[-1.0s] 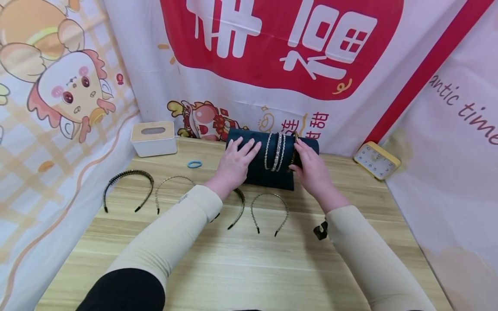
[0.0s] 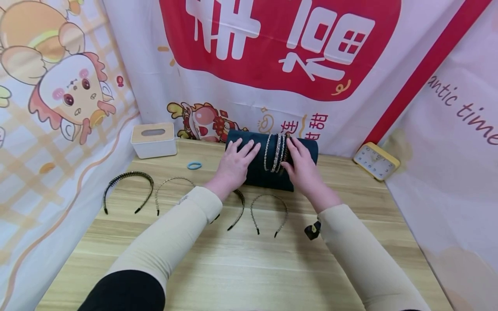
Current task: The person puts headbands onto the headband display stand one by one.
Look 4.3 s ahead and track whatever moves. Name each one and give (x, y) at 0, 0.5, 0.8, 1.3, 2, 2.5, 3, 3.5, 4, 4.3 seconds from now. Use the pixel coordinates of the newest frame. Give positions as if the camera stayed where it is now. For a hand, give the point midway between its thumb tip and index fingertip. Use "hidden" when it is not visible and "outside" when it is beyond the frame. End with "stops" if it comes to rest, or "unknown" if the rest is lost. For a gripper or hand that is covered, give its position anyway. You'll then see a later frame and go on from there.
thin beaded headband: (268, 195) (268, 195) (269, 194) (277, 200) (288, 205) (304, 196) (335, 173) (343, 167) (332, 154) (321, 152)
right hand: (280, 150) (265, 185) (271, 196) (280, 201) (294, 204) (307, 197) (333, 177) (336, 162) (326, 148) (318, 145)

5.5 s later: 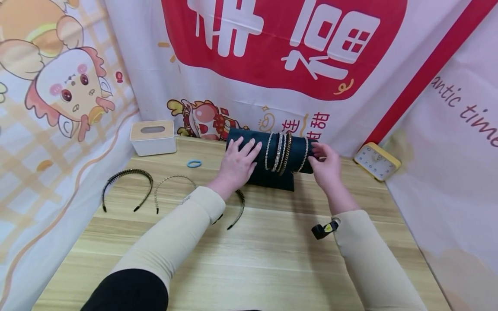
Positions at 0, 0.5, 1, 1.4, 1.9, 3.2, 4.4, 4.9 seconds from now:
thin beaded headband: (307, 152) (306, 153) (304, 152) (300, 152) (293, 152) stops
left hand: (255, 154) (255, 154) (255, 154) (255, 154) (255, 154) (211, 156) (111, 182) (103, 189)
right hand: (306, 150) (300, 158) (297, 157) (293, 156) (287, 155) (291, 158) stops

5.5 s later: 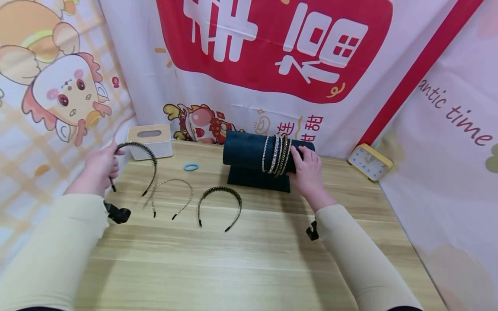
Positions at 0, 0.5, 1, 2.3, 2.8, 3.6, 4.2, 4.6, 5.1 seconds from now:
dark toothed headband: (134, 144) (169, 144) (205, 140) (237, 141) (236, 142) (238, 142) (240, 150) (243, 151) (262, 152)
left hand: (119, 147) (171, 144) (200, 142) (230, 145) (233, 144) (241, 154) (239, 152) (242, 153) (261, 156)

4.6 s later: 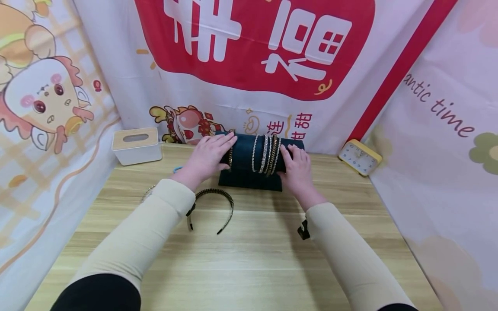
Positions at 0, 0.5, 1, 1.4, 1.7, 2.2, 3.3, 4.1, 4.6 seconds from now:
dark toothed headband: (231, 151) (251, 152) stops
thin pale beaded headband: (152, 187) (152, 187) (152, 187) (152, 187) (152, 187) (159, 185) (156, 177) (181, 152) (184, 158)
left hand: (231, 153) (250, 156) (249, 156) (244, 155) (202, 151) (146, 189) (144, 179) (177, 161) (183, 154)

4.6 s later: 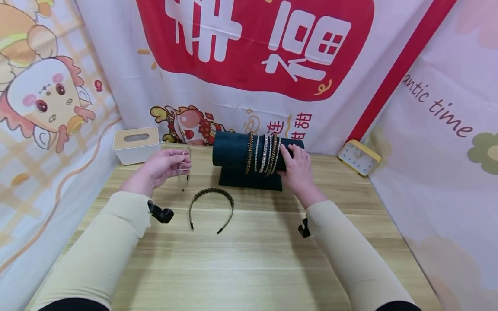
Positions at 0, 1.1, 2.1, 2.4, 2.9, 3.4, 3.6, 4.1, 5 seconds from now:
thin pale beaded headband: (186, 155) (214, 139) (227, 148) (228, 150) (232, 151) (243, 151) stops
left hand: (184, 153) (213, 133) (229, 147) (229, 152) (233, 152) (244, 153) (243, 153) (198, 150) (200, 187)

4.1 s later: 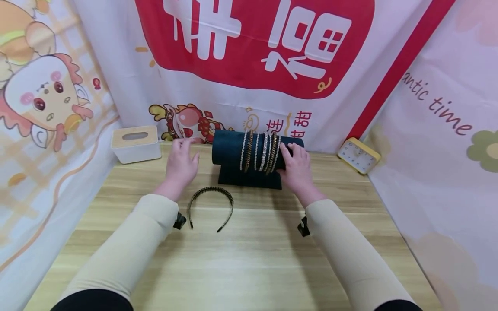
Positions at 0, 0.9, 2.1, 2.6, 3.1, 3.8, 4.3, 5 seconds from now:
dark toothed headband: (211, 189) (210, 186) (190, 150) (214, 145) (231, 148) (231, 145) (235, 148) (238, 149)
left hand: (197, 149) (199, 186) (191, 137) (209, 134) (223, 138) (229, 139) (236, 134) (235, 142)

